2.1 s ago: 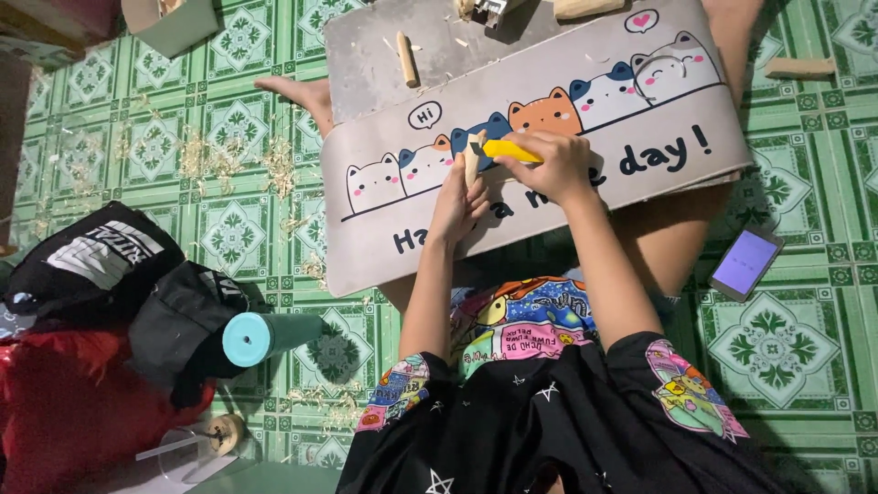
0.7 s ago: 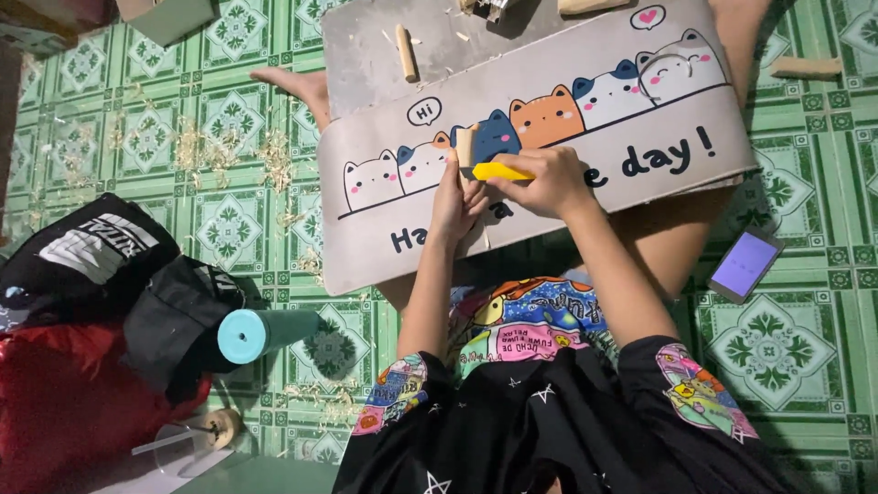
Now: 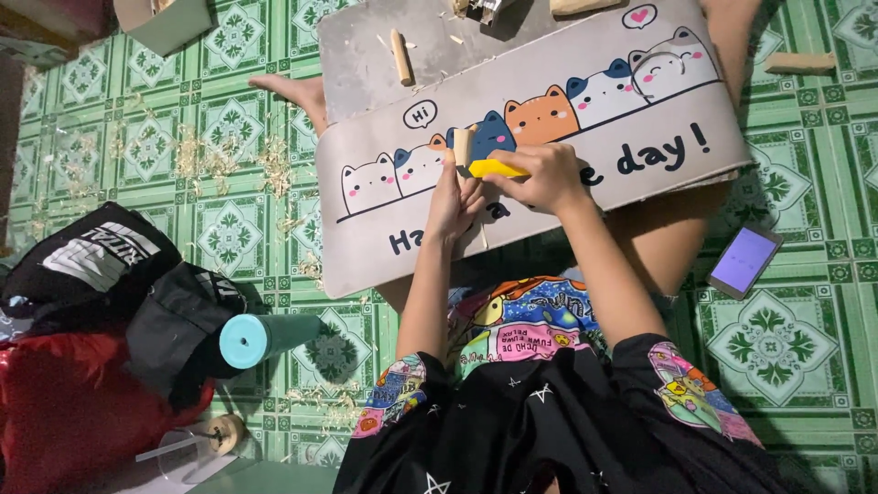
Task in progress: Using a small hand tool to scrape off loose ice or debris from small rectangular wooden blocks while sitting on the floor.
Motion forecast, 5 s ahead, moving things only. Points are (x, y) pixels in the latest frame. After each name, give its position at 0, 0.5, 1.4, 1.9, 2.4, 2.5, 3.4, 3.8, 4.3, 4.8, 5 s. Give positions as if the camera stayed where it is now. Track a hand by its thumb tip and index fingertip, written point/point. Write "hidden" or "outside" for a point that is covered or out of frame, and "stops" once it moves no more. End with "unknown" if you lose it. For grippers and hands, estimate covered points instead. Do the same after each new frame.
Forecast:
yellow utility knife: (495, 169) (499, 161) (501, 158) (491, 172) (495, 166) (495, 164) (502, 149) (577, 91) (499, 168) stops
small pale wooden block: (461, 151) (464, 155) (461, 159) (459, 153) (461, 157) (462, 155) (466, 158) (470, 173) (464, 160) (465, 154) (467, 154)
left hand: (443, 147)/(469, 186) (448, 149)/(470, 183) (448, 158)/(464, 183) (444, 153)/(473, 169) (442, 144)/(466, 183) (447, 151)/(465, 187) (454, 153)/(463, 187) (457, 170)/(475, 192) (451, 156)/(476, 171) (450, 157)/(474, 143) (451, 157)/(474, 141)
right hand: (484, 175)/(490, 158) (486, 167)/(492, 150) (489, 165)/(496, 149) (479, 179)/(486, 163) (482, 172)/(489, 154) (481, 170)/(489, 152) (488, 153)/(500, 137) (562, 92)/(576, 79) (490, 173)/(493, 156) stops

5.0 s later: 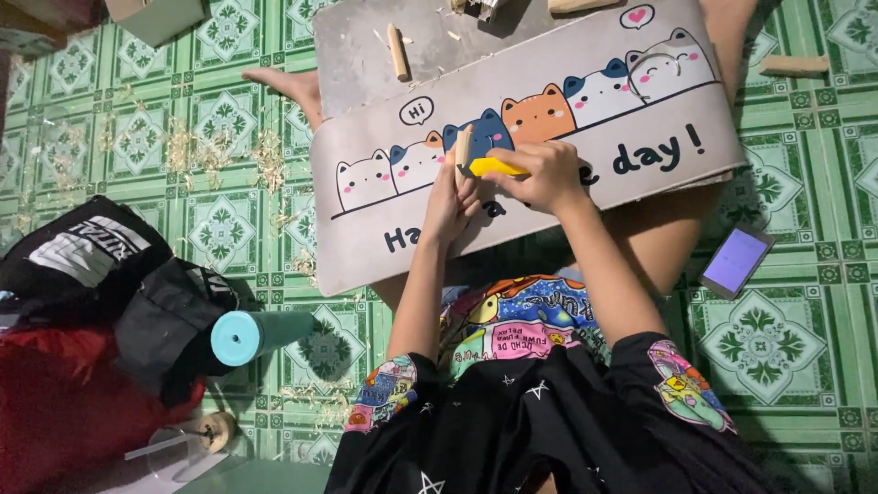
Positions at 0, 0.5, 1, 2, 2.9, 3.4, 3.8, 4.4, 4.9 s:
yellow utility knife: (495, 167) (502, 152) (541, 123) (497, 162) (506, 146) (550, 105) (526, 128) (494, 170) (496, 167)
left hand: (446, 154)/(470, 138) (452, 155)/(471, 141) (457, 160)/(476, 152) (444, 143)/(476, 163) (456, 151)/(474, 140) (448, 155)/(471, 152) (454, 152)/(479, 166) (445, 143)/(460, 188) (445, 143)/(478, 162)
right hand: (483, 174)/(489, 155) (486, 157)/(491, 138) (538, 131)/(543, 122) (485, 168)/(491, 152) (488, 151)/(502, 134) (528, 108)/(545, 98) (510, 134)/(527, 124) (481, 178)/(493, 161) (483, 175)/(495, 159)

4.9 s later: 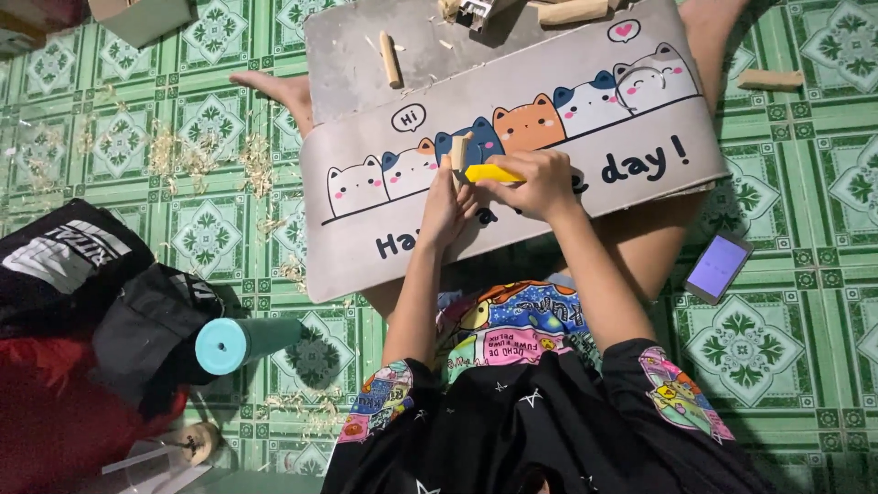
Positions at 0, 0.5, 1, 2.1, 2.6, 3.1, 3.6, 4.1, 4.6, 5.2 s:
yellow utility knife: (491, 174) (497, 165) (516, 130) (519, 131) (507, 152) (506, 153) (504, 154) (497, 166) (496, 165) (498, 158)
left hand: (442, 150)/(474, 169) (449, 150)/(464, 190) (448, 156)/(469, 182) (461, 169)/(469, 147) (438, 145)/(463, 150) (438, 149)/(456, 152) (437, 146)/(455, 147) (444, 142)/(473, 136) (449, 140)/(480, 149) (454, 136)/(480, 157)
right hand: (478, 182)/(489, 166) (480, 171)/(492, 156) (503, 135)/(518, 123) (504, 135)/(522, 125) (489, 157)/(502, 143) (491, 158)/(503, 148) (490, 163)/(502, 150) (484, 173)/(496, 154) (482, 175)/(493, 157) (485, 168)/(497, 151)

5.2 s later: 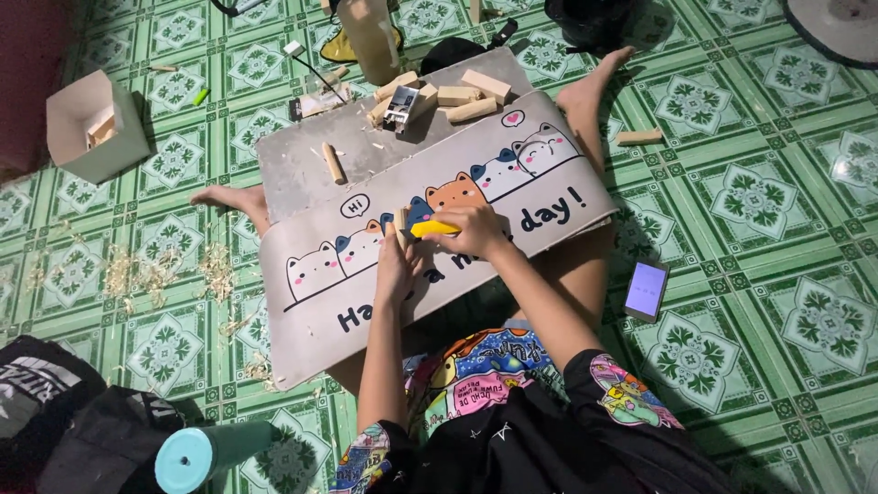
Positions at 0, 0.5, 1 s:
yellow utility knife: (432, 228) (433, 225) (438, 209)
right hand: (422, 238)/(430, 222) (421, 232)/(431, 219) (432, 221)/(453, 207)

